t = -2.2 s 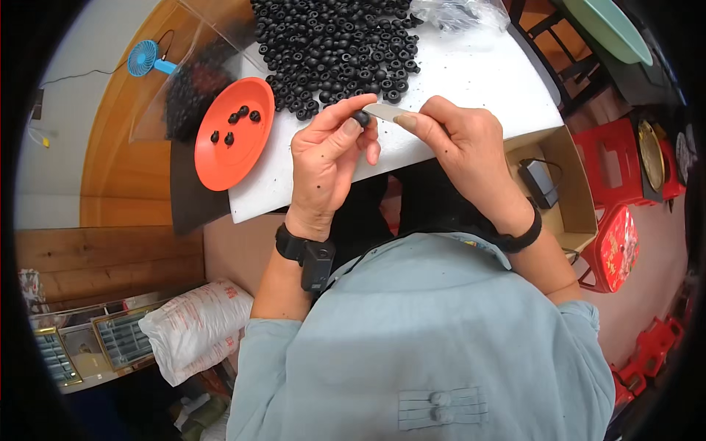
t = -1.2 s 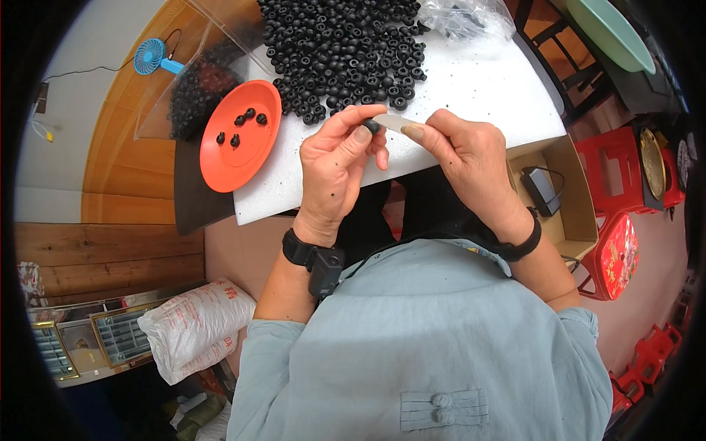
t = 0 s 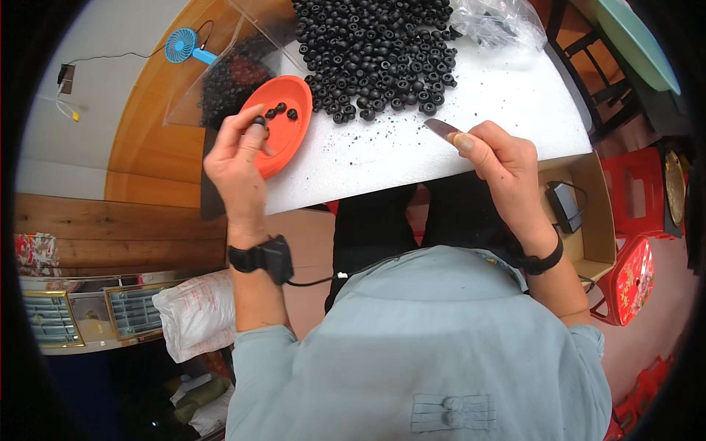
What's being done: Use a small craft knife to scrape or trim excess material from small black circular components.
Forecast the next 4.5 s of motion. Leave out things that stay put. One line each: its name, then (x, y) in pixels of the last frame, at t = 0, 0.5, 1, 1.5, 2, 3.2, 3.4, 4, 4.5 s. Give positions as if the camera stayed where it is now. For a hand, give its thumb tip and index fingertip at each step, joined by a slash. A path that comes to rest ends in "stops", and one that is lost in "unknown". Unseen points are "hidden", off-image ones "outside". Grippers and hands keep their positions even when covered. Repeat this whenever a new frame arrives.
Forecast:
small knife with pale green handle: (446, 131) (445, 135) (440, 127) (429, 129) (430, 130) (446, 132) (446, 134) (444, 139) (441, 139)
small black round component: hidden (372, 115) (393, 125) (404, 131) (404, 130) (249, 117) (254, 117) (271, 120) (271, 120)
left hand: (258, 125)/(263, 107) (365, 119)/(372, 104) (390, 131)/(398, 113) (399, 133)/(416, 116) (400, 134)/(414, 111) (264, 119)/(265, 101) (308, 127)/(307, 112) (350, 136)/(347, 127) (351, 129)/(350, 124)
right hand: (457, 138)/(465, 156) (454, 140)/(462, 155) (452, 134)/(460, 151) (443, 134)/(456, 150) (444, 135)/(455, 150) (457, 136)/(465, 154) (454, 140)/(464, 157) stops

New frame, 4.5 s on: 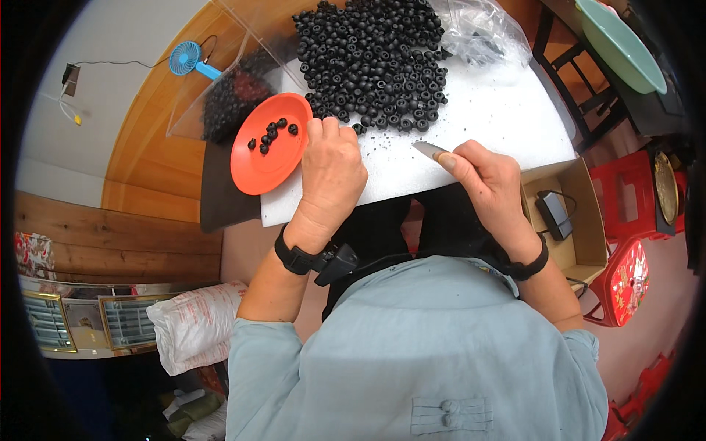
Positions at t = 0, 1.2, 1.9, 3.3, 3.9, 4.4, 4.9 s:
small knife with pale green handle: (435, 152) (419, 142) (418, 144) (433, 149) (431, 148) (422, 147) (420, 143)
small black round component: hidden hidden hidden (365, 141) (366, 135) (386, 141) (393, 145)
left hand: (349, 145)/(348, 140) (383, 144)/(399, 125) (389, 146)/(403, 126) (363, 143)/(362, 135) (363, 139)/(362, 132) (385, 145)/(394, 133) (388, 146)/(403, 127)

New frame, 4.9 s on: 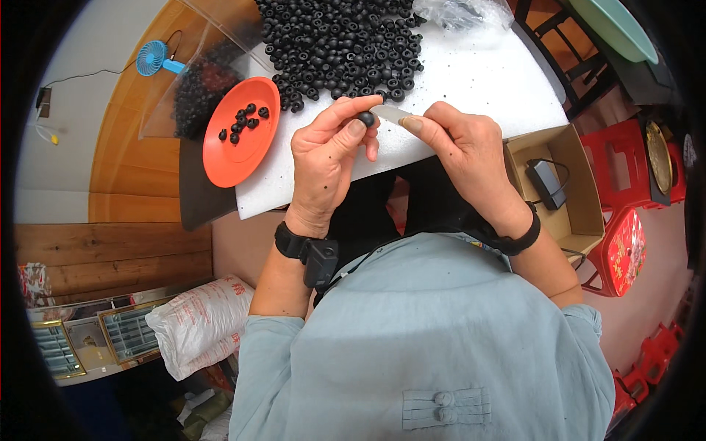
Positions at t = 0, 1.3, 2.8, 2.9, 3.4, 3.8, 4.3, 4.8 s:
small knife with pale green handle: (395, 115) (394, 122) (467, 59) (463, 58) (439, 20) (436, 36) (434, 38) (439, 31)
pile of black round components: (340, 47) (340, 47) (340, 47) (333, 16) (323, 24) (322, 27) (328, 24) (330, 27)
left hand: (360, 120)/(376, 99) (368, 121)/(382, 104) (360, 82)/(311, 56) (368, 80)/(318, 52) (354, 64)/(304, 47) (366, 64)/(314, 45) (360, 66)/(307, 50) (362, 119)/(305, 87)
right hand: (411, 119)/(425, 136) (408, 125)/(429, 142) (481, 81)/(479, 71) (467, 72)/(475, 64) (455, 34)/(456, 35) (457, 41)/(459, 43) stops

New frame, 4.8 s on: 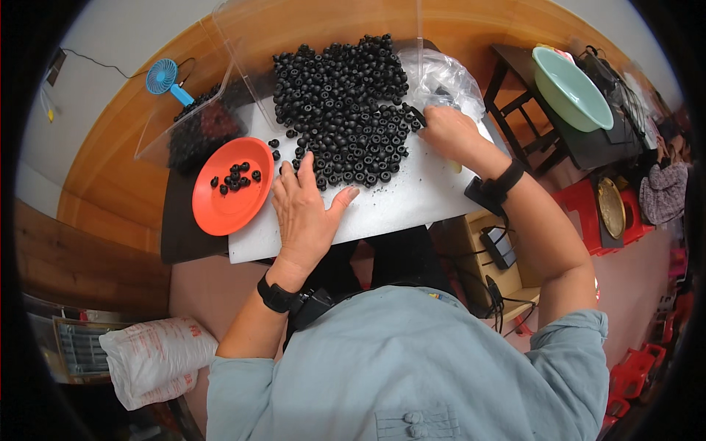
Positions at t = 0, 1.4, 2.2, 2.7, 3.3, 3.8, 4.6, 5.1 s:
small knife with pale green handle: (421, 118) (439, 149) (413, 162) (406, 157) (437, 141) (473, 148) (467, 159) (404, 183)
orange plastic plate: (233, 186) (233, 186) (233, 186) (228, 184) (249, 174) stops
pile of black round components: (344, 110) (344, 114) (352, 119) (345, 120) (347, 120) (347, 120) (357, 122) (355, 134)
left hand: (350, 190)/(305, 153) (336, 133)/(288, 117) (353, 133)/(319, 113) (262, 209)/(253, 189) (277, 205)/(272, 191) (365, 209)/(375, 189) (398, 182)/(409, 176) (309, 214)/(316, 205)
right hand: (433, 131)/(435, 133) (439, 163)/(442, 156) (417, 173)/(428, 172) (410, 167)/(421, 170) (440, 145)/(432, 149) (480, 151)/(459, 159) (474, 165)/(455, 176) (424, 188)/(422, 189)

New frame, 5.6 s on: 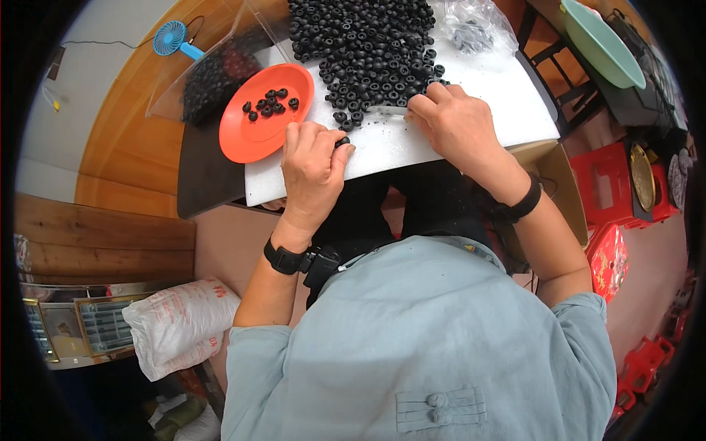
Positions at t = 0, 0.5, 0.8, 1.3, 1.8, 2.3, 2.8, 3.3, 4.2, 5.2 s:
small knife with pale green handle: (399, 110) (376, 111) (415, 105) (408, 115) (400, 120) (399, 120) (404, 120) stops
small black round component: (342, 142) (335, 143) (352, 129) (368, 118) (367, 119) (371, 121) (373, 123) (376, 124) stops
left hand: (343, 146)/(341, 135) (337, 146)/(336, 135) (345, 129)/(354, 121) (357, 112)/(378, 104) (353, 114)/(377, 103) (358, 118)/(380, 106) (361, 120)/(383, 105) (363, 120)/(385, 107) stops
right hand: (417, 118)/(422, 113) (392, 116)/(398, 114) (424, 112)/(425, 110) (414, 121)/(427, 130) (407, 127)/(429, 138) (407, 127)/(430, 138) (410, 126)/(437, 136) (410, 129)/(437, 139) stops

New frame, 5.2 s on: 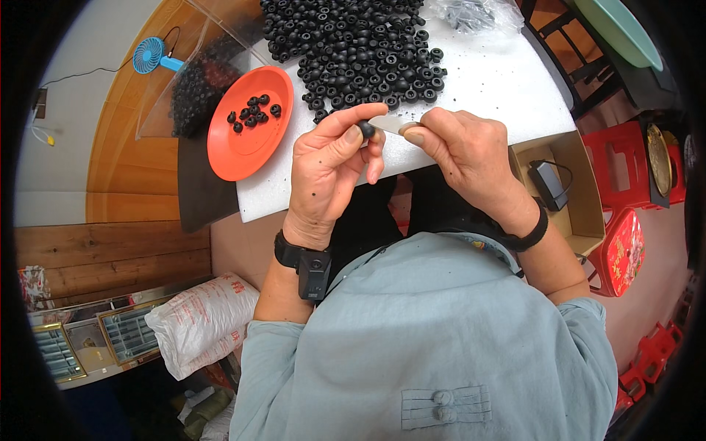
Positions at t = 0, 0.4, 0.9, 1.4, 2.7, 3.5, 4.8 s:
small knife with pale green handle: (396, 125) (394, 126) (398, 127) (400, 125) (404, 122) (430, 114) (395, 144)
small black round component: (366, 129) (366, 129) (368, 132) (374, 129) (377, 127) (279, 111) (240, 158)
left hand: (349, 126)/(377, 105) (349, 125)/(375, 109) (355, 124)/(380, 111) (358, 123)/(380, 107) (365, 126)/(384, 102) (278, 116)/(284, 95) (359, 137)/(355, 128)
right hand: (405, 133)/(436, 139) (405, 133)/(437, 140) (407, 135)/(439, 141) (405, 134)/(436, 138) (414, 130)/(435, 136) (444, 123)/(438, 127) (413, 145)/(431, 140)

